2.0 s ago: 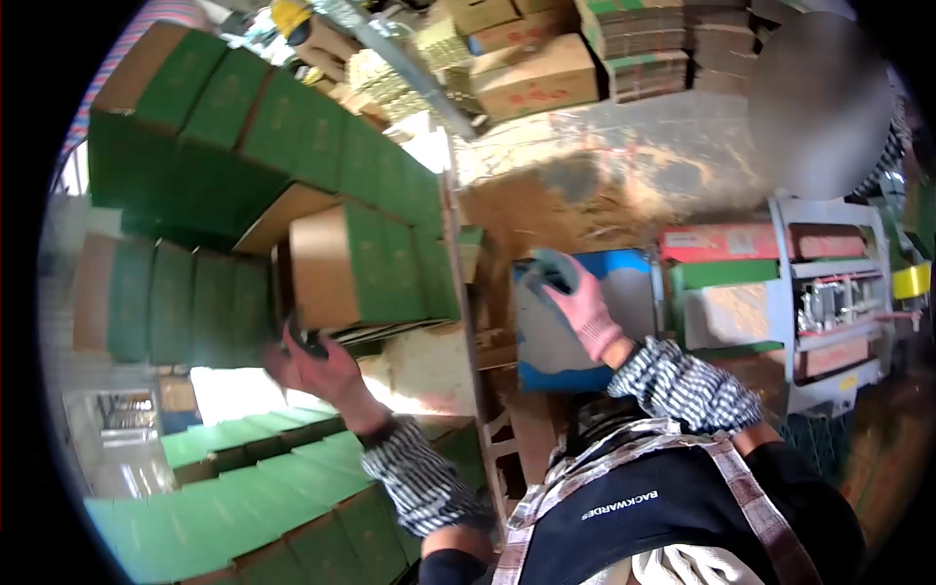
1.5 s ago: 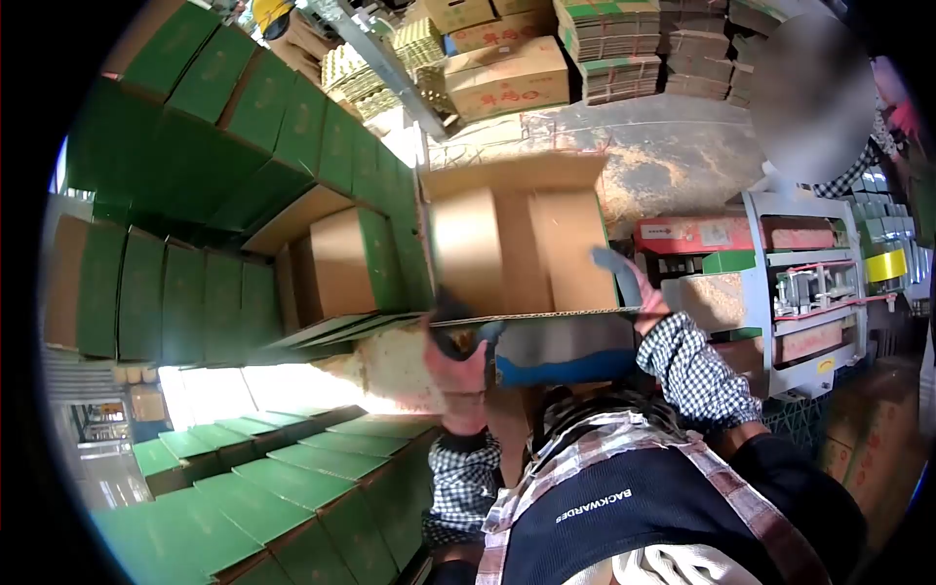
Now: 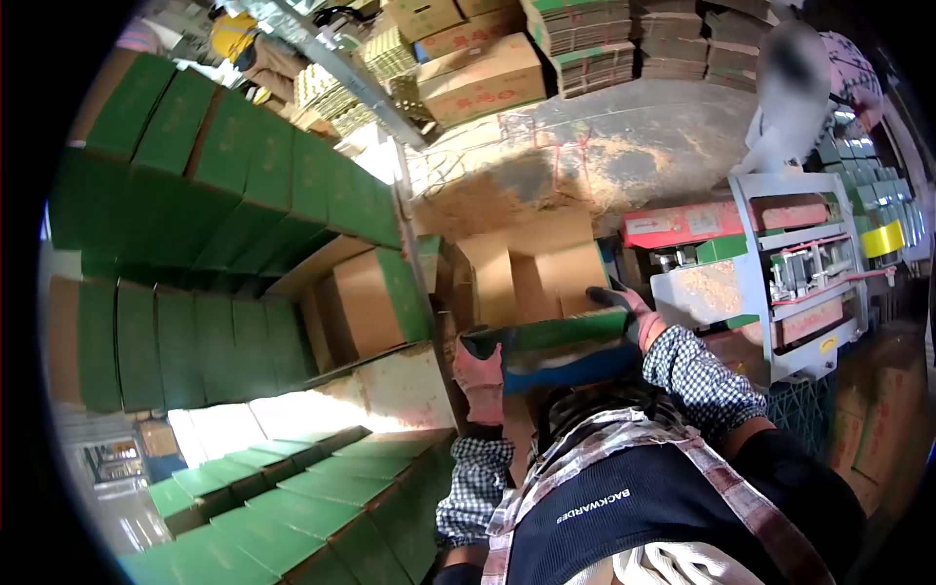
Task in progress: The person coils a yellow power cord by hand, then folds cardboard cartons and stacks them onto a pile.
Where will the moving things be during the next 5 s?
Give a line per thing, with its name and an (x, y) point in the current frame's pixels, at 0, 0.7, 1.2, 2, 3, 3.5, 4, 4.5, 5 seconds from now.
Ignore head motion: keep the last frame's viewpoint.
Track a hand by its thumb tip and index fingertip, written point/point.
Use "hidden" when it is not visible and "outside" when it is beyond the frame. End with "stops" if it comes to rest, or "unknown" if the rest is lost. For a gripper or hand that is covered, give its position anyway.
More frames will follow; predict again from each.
green cardboard carton: (535, 290) (746, 249) (746, 249) hidden hidden hidden hidden hidden hidden
green cardboard carton: (355, 303) (355, 303) (516, 311) (668, 282) (739, 246) hidden hidden hidden hidden
green cardboard carton: hidden hidden (388, 315) (388, 315) (549, 323) (668, 281) (757, 326) hidden hidden
green cardboard carton: hidden hidden hidden hidden (813, 189) (813, 189) (834, 186) (558, 329) (702, 290)
left hand: (500, 346)/(461, 327) (447, 272)/(424, 259) (580, 356)/(565, 309) (589, 317)/(580, 298) (523, 337)/(494, 314) (626, 283)/(612, 260) (827, 175)/(825, 178) (499, 328)/(497, 321) (628, 319)/(627, 301)
right hand: (605, 282)/(599, 279) (617, 340)/(631, 300) (587, 295)/(603, 263) (616, 346)/(626, 303) (562, 261)/(567, 233) (661, 369)/(665, 339) (748, 362)/(746, 348) (666, 365)/(659, 352) (677, 369)/(670, 359)

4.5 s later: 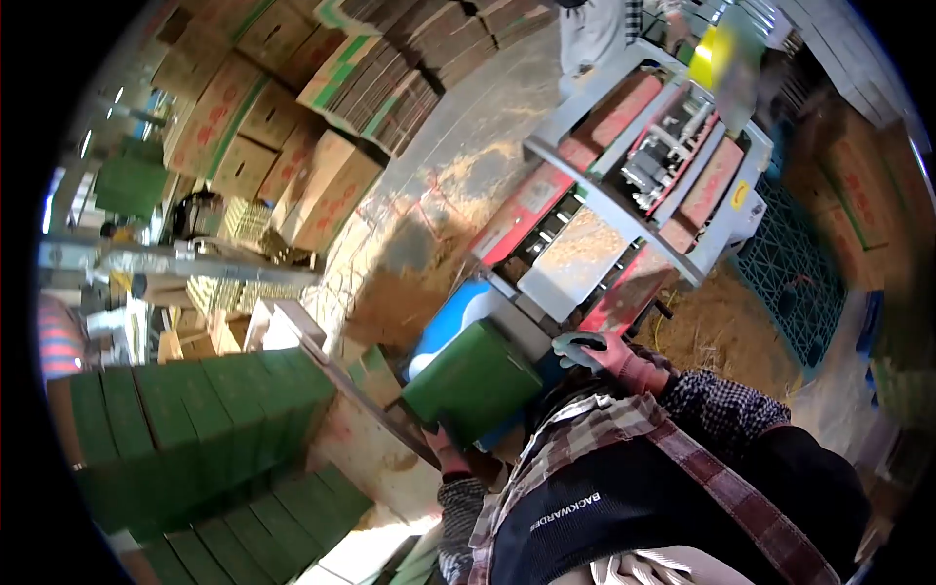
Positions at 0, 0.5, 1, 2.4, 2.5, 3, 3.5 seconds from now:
green cardboard carton: (471, 382) (530, 286) (524, 320) hidden hidden hidden hidden
stack of green cartons: outside outside outside outside (248, 584) outside outside
left hand: (435, 407)/(433, 401) (517, 336)/(508, 320) (527, 515)/(525, 515) (441, 506)/(439, 496) (428, 487)/(425, 482) unknown
right hand: (575, 350)/(564, 343) (588, 346)/(580, 340) (462, 463)/(440, 459) unknown

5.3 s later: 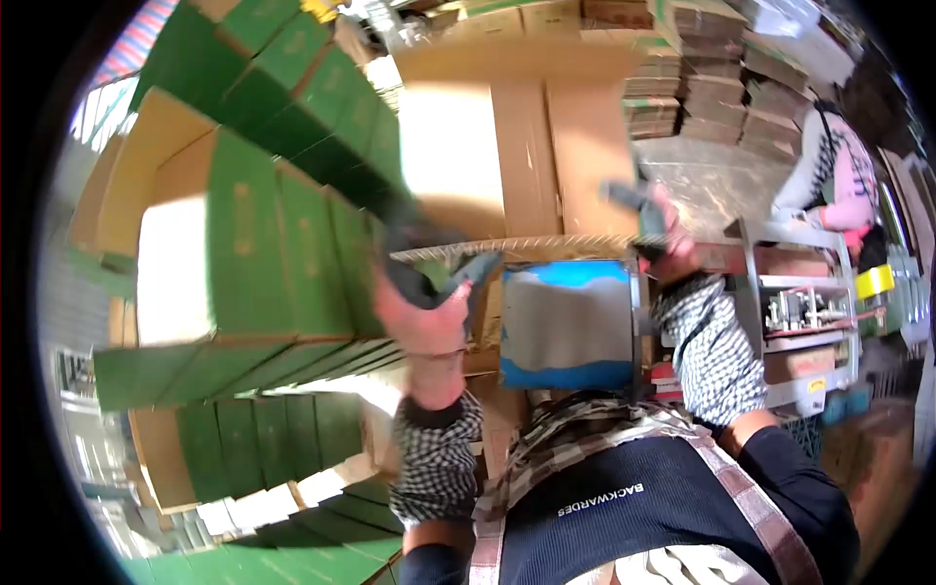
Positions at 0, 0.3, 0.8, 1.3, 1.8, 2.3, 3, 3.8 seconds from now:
green cardboard carton: (515, 154) (578, 304) (715, 284) (715, 284) hidden hidden hidden hidden
green cardboard carton: (183, 249) (183, 249) (183, 249) (334, 140) (573, 304) (730, 255) (730, 255) hidden
green cardboard carton: hidden hidden hidden hidden (289, 213) (289, 213) (553, 243) (695, 296)
left hand: (464, 268)/(388, 234) (529, 341)/(505, 325) (535, 266)/(511, 231) (370, 163)/(145, 166) (532, 343)/(503, 328) (509, 287)/(479, 238) (515, 314)/(495, 293) (500, 280)/(481, 257)
right hand: (612, 205)/(602, 180) (626, 252)/(637, 237) (602, 284)/(622, 250) (492, 141)/(431, 118) (605, 251)/(623, 223) (596, 278)/(617, 243) (623, 275)/(618, 257) (603, 287)/(617, 262)

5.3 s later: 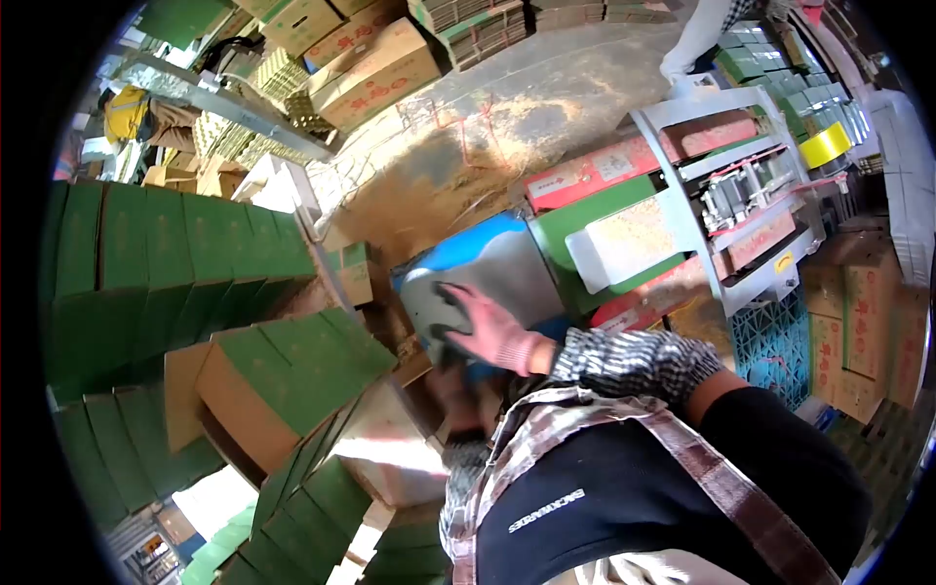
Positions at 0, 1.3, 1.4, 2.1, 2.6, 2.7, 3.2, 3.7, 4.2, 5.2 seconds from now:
green cardboard carton: (249, 402) (580, 253) (589, 252) (640, 202) hidden hidden hidden hidden hidden hidden
green cardboard carton: hidden (288, 387) (288, 387) (430, 285) (514, 279) (565, 251) (646, 260) (646, 260) hidden hidden
green cardboard carton: hidden hidden hidden (311, 378) (311, 378) (311, 378) (312, 386) (399, 378) (493, 311) (636, 209)
green cardboard carton: hidden hidden hidden hidden hidden hidden hidden hidden (344, 376) (471, 314)
left hand: (471, 345)/(456, 329) (544, 309)/(523, 286) (548, 317)/(531, 294) (442, 372)/(389, 369) (480, 313)/(442, 305) (523, 296)/(496, 274) (336, 377)/(277, 387) (496, 399)/(461, 354) (471, 333)/(438, 323) (491, 389)/(469, 350)
right hand: (443, 337)/(443, 290) (516, 337)/(513, 293) (467, 357)/(459, 295) (552, 314)/(538, 286) (530, 319)/(524, 279) (537, 330)/(533, 288) (525, 357)/(512, 335) (494, 335)/(484, 286) (499, 292)/(484, 254) (526, 323)/(513, 285)

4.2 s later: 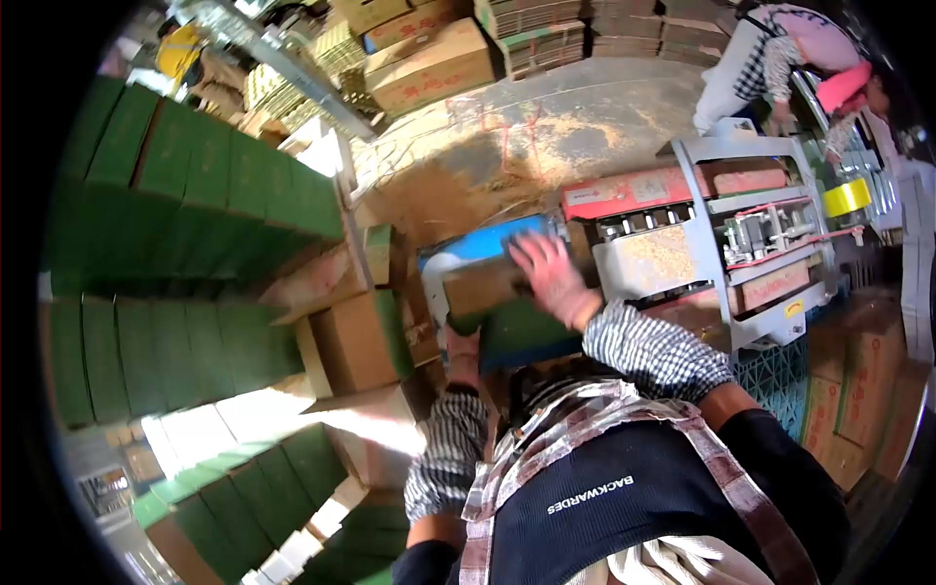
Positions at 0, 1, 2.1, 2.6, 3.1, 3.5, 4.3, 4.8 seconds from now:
green cardboard carton: (512, 304) (664, 229) hidden hidden hidden hidden hidden hidden
green cardboard carton: (351, 341) (493, 299) (606, 255) hidden hidden hidden hidden hidden
stack of green cartons: hidden hidden (135, 369) (122, 362) (134, 337) (101, 386) (173, 353) (219, 335)
left hand: (485, 323)/(454, 308) (496, 378)/(481, 337) (312, 381)/(294, 409) (230, 383)/(222, 408) (334, 379)/(282, 412) unknown
right hand: (523, 284)/(516, 244) (542, 320)/(536, 282) (378, 354)/(364, 310) (189, 329)/(180, 305) (265, 280)/(256, 256) (131, 289)/(117, 216) (267, 326)/(258, 291) unknown

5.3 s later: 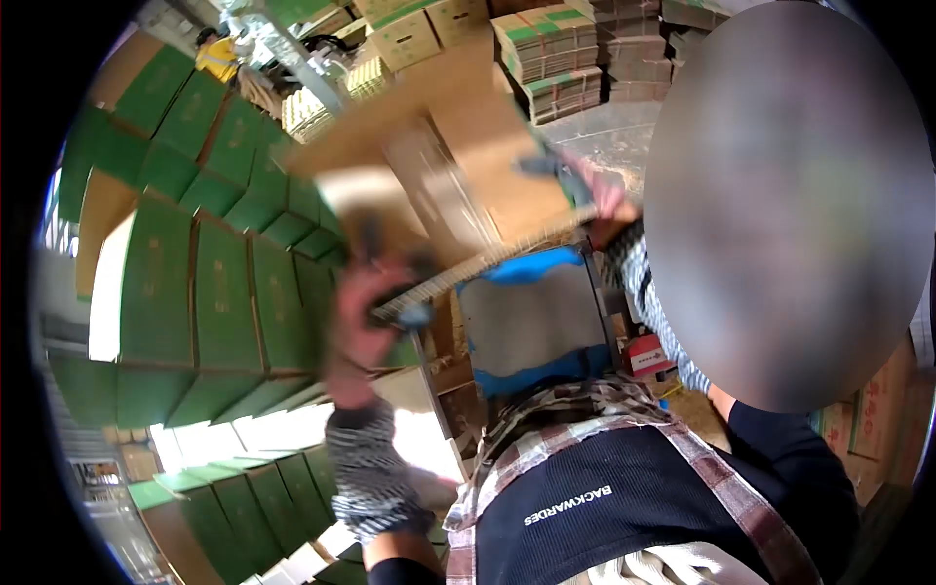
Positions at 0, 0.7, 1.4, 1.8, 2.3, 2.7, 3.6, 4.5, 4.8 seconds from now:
green cardboard carton: (446, 190) (626, 281) hidden hidden hidden hidden hidden hidden hidden
green cardboard carton: (132, 285) (132, 285) (199, 198) (514, 317) (621, 262) (641, 258) hidden hidden hidden
green cardboard carton: hidden hidden hidden (183, 316) (183, 316) (168, 285) (576, 290) (653, 246) hidden
green cardboard carton: hidden hidden hidden hidden hidden hidden (237, 320) (374, 251) (505, 314)
left hand: (415, 307)/(405, 279) (593, 317)/(585, 294) (173, 242)/(64, 278) (478, 353)/(446, 339) (576, 309)/(560, 282) (117, 343)/(105, 329) (546, 335)/(526, 315) (407, 350)/(313, 343) (483, 347)/(448, 339)
right hand: (619, 209)/(529, 139) (579, 323)/(581, 285) (291, 152)/(261, 158) (568, 275)/(577, 259) (551, 312)/(560, 273) (254, 287)/(246, 265) (573, 326)/(576, 295) (454, 261)/(443, 250) (540, 250)/(548, 227)

